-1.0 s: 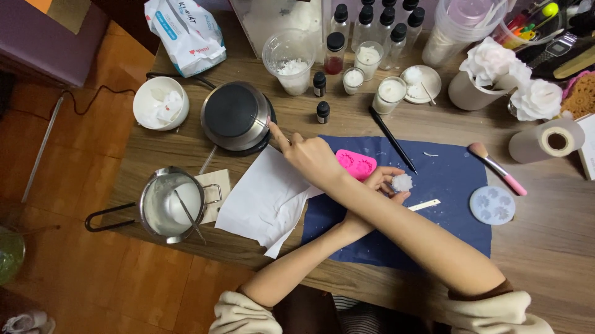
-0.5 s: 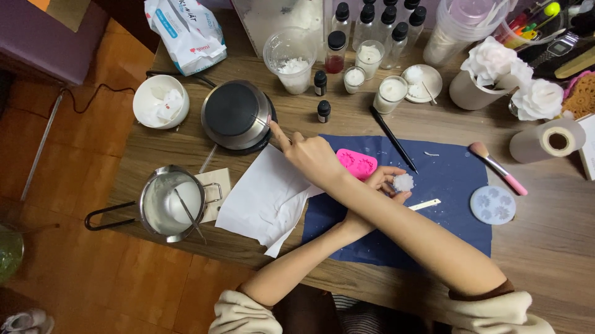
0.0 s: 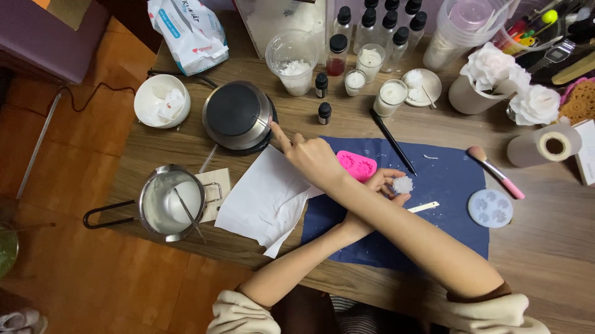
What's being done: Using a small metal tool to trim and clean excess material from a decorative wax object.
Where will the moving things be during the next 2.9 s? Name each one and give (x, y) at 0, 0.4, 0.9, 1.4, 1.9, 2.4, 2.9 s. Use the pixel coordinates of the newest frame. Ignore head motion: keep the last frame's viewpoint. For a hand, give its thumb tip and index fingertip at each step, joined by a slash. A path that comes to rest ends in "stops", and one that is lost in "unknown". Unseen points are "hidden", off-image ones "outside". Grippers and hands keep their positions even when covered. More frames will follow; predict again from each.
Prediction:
thin metal trimming tool: hidden hidden hidden hidden hidden (292, 93) (442, 184)
right hand: (298, 145)/(273, 126) (298, 145)/(273, 125) (297, 145)/(272, 125) (299, 145)/(273, 126) (299, 145)/(272, 125) (334, 135)/(310, 111) (464, 193)/(465, 192)

